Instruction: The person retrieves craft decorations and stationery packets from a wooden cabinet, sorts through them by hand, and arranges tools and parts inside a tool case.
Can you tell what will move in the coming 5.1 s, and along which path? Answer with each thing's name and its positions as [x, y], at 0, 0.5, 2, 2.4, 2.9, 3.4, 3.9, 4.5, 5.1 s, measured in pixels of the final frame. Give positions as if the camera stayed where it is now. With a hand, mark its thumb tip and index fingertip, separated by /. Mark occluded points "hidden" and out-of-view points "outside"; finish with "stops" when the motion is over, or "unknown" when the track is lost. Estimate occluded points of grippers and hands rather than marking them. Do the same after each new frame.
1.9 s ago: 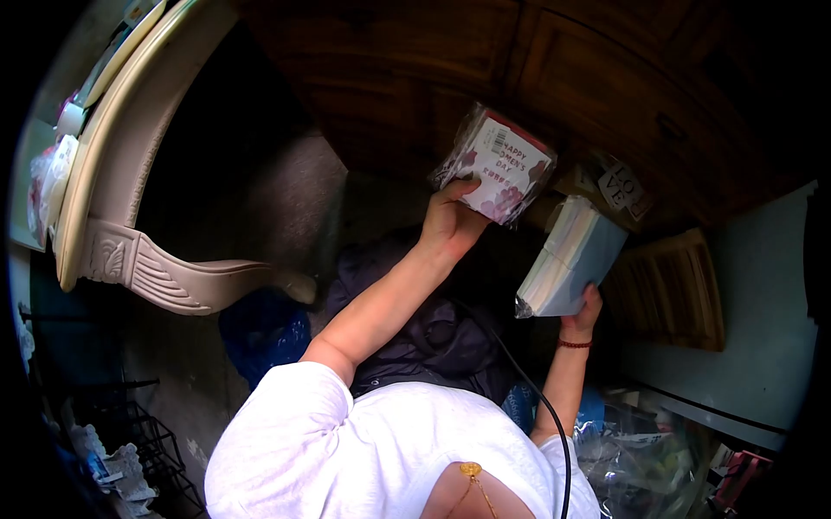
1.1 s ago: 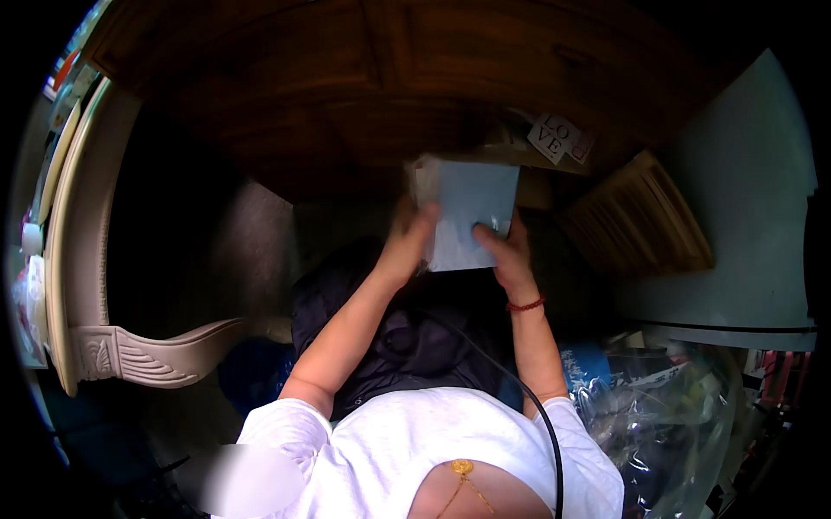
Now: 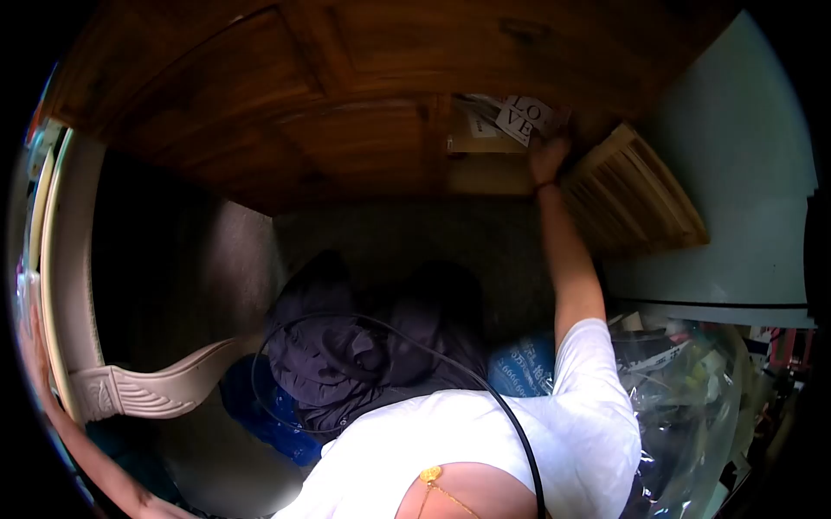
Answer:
LOVE card and red decoration sheets: [523, 118] [516, 123] [488, 178] [491, 181] [490, 184] [485, 184] [489, 194] [499, 278] [482, 268]
bunch of cream greeting card packets: [482, 125] [482, 125] [482, 118] [539, 125] [504, 133] [563, 182] [479, 182] [466, 240] [438, 234]
right hand: [534, 125]/[557, 112] [535, 125]/[545, 119] [482, 115]/[496, 113] [554, 112]/[551, 110] [510, 125]/[519, 109] [573, 184]/[558, 178] [495, 175]/[492, 174] [534, 106]/[540, 100] [547, 160]/[540, 156]

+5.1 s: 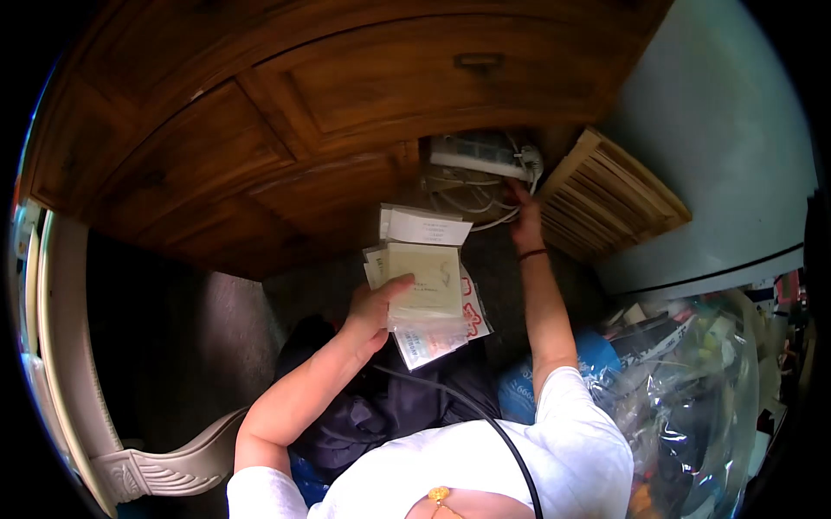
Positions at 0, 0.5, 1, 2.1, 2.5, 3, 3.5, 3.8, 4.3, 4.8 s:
LOVE card and red decoration sheets: [471, 305] [476, 323] [482, 329] [480, 334] [477, 327] [473, 316] [466, 308] [464, 303] stops
bunch of cream greeting card packets: [423, 280] [438, 289] [446, 290] [442, 299] [440, 300] [430, 300] [423, 301] stops
white power strip: [480, 157] [483, 162] [547, 219] hidden hidden hidden hidden hidden hidden hidden
left hand: [410, 277]/[415, 272] [426, 285]/[428, 280] [435, 288]/[433, 278] [434, 294]/[430, 282] [429, 294]/[430, 286] [417, 294]/[419, 287] [413, 299]/[411, 294] [406, 301]/[403, 294] stops
right hand: [515, 182]/[508, 179] [515, 175]/[511, 175] [586, 234]/[587, 226] [763, 308]/[761, 309] [581, 254]/[588, 233] [451, 202]/[464, 181] [466, 169]/[467, 159] [479, 141]/[478, 132] [491, 138]/[490, 131] [496, 140]/[495, 135]

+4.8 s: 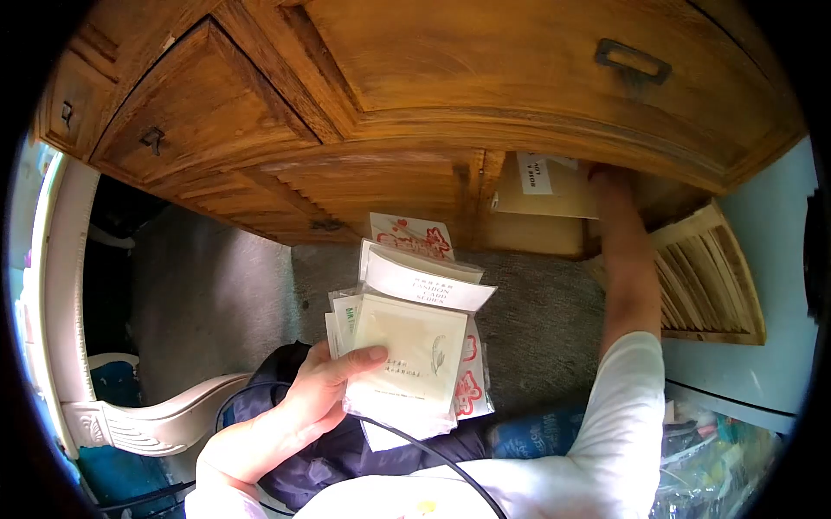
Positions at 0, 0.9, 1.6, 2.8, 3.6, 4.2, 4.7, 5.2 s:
LOVE card and red decoration sheets: [473, 370] [478, 383] [474, 393] hidden hidden hidden [42, 247] [42, 247]
bunch of cream greeting card packets: [408, 352] [421, 352] [419, 356] [437, 363] hidden hidden [27, 236] [27, 236]
black tool case: hidden [520, 149] [530, 150] [537, 184] [279, 516] hidden hidden hidden
left hand: [382, 356]/[388, 331] [395, 352]/[408, 329] [395, 357]/[407, 332] [411, 366]/[426, 353] unknown
right hand: [580, 140]/[579, 133] [570, 178]/[572, 160] [589, 139]/[598, 119] [540, 206]/[536, 189] unknown

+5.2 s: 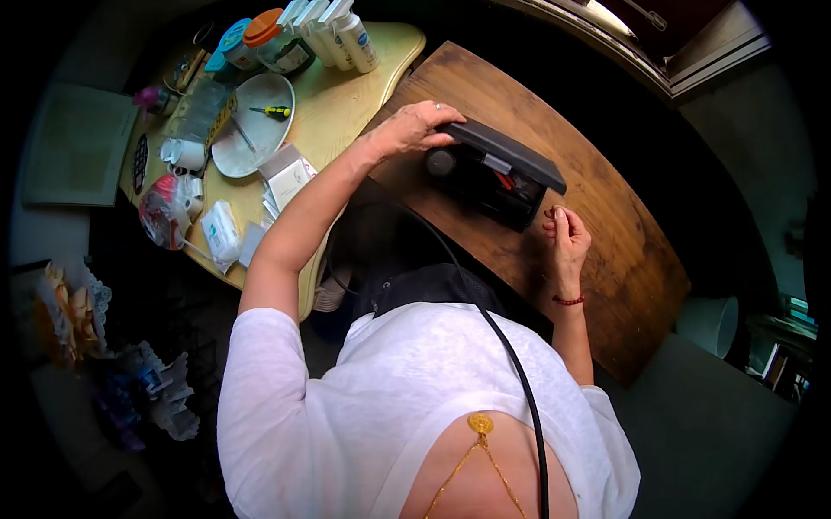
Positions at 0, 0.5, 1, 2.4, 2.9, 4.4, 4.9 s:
black tool case: [496, 169] [493, 152] stops
orange-handled screwdriver: [504, 180] [496, 167] [542, 180] [494, 193] [505, 189] stops
small round silvery tape roll: [440, 162] [440, 162] [445, 161] [276, 233] [269, 251] [262, 207] [262, 207]
long black and yellow screwdriver: hidden [528, 157] [528, 157] [528, 157] hidden [538, 156] [572, 168]
small clear plastic bag: hidden hidden [532, 194] [532, 194] [532, 194] [532, 194] [545, 177]
left hand: [448, 139]/[463, 119] [455, 90]/[445, 91] [459, 199]/[455, 171] [285, 237]/[267, 224] [281, 256]/[262, 243] [461, 173]/[466, 161] [534, 166]/[533, 165]
right hand: [562, 210]/[552, 211] [510, 183]/[515, 165] [550, 193]/[553, 181] [514, 196]/[508, 182] [523, 173]/[520, 160] [551, 170]/[550, 157] [578, 194]/[580, 183]

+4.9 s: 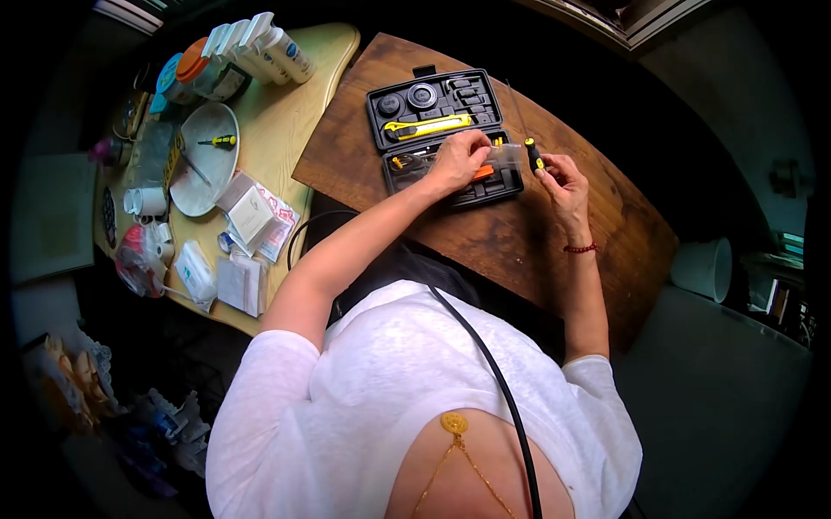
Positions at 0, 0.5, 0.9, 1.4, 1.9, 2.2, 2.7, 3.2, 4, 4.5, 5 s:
long black and yellow screwdriver: [530, 145] [494, 149] [473, 159] [470, 162] [473, 163] [467, 165] [459, 203] [452, 198] [428, 206] [420, 215] [420, 215]
small clear plastic bag: [504, 157] [430, 122] [377, 178] [423, 203] [426, 191] [393, 209] [418, 237] [413, 241] [409, 242] [380, 220] [353, 199]
left hand: [488, 150]/[487, 148] [406, 123]/[406, 117] [356, 184]/[354, 173] [407, 197]/[410, 189] [409, 195]/[410, 173] [372, 201]/[382, 191] [450, 204]/[441, 194] [438, 205]/[438, 195] [419, 207]/[415, 204] [363, 190]/[362, 186] [336, 213]/[309, 185]
right hand: [540, 171]/[541, 159] [521, 165]/[518, 149] [500, 165]/[492, 157] [498, 165]/[490, 155] [507, 181]/[501, 168] [498, 165]/[486, 150] [443, 212]/[435, 218] [483, 213]/[477, 209] [472, 224]/[472, 195] [466, 199]/[464, 178] [357, 208]/[354, 181]

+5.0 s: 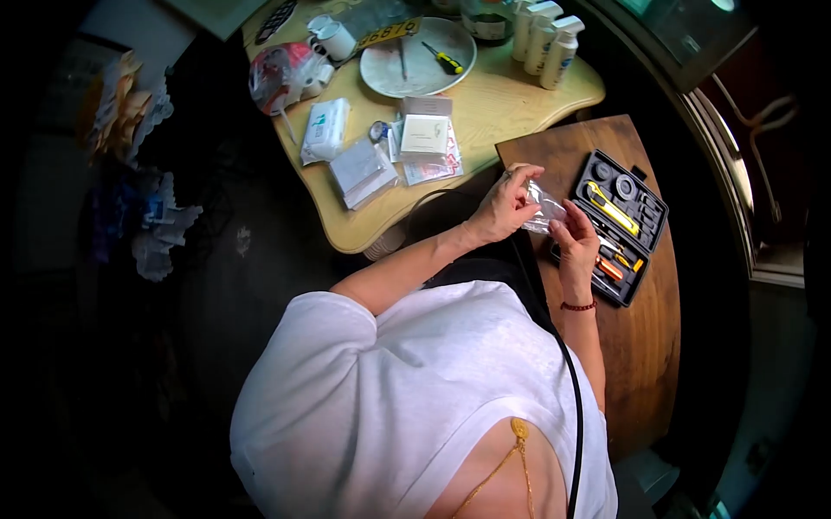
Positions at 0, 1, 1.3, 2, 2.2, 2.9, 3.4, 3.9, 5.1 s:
small clear plastic bag: [543, 209] [532, 182] [587, 218] [574, 212] [508, 141] [486, 93] [475, 70] [626, 260] hidden
short yellow and black screwdriver: [445, 61] [445, 61] [445, 61] [445, 61] [445, 61] [441, 54] [413, 58] stops
left hand: [536, 209]/[539, 172] [510, 164]/[513, 152] [564, 197]/[571, 196] [570, 211]/[566, 216] [507, 138]/[506, 144] [459, 65]/[449, 65] [474, 70]/[465, 68] [621, 250]/[628, 248] [404, 174]/[395, 162]
right hand: [555, 221]/[563, 201] [555, 189]/[557, 181] [581, 218]/[582, 213] [563, 222]/[564, 225] [547, 196]/[545, 193] [573, 245]/[573, 240] [606, 268]/[607, 266] [626, 300]/[626, 298] [620, 270]/[636, 257]

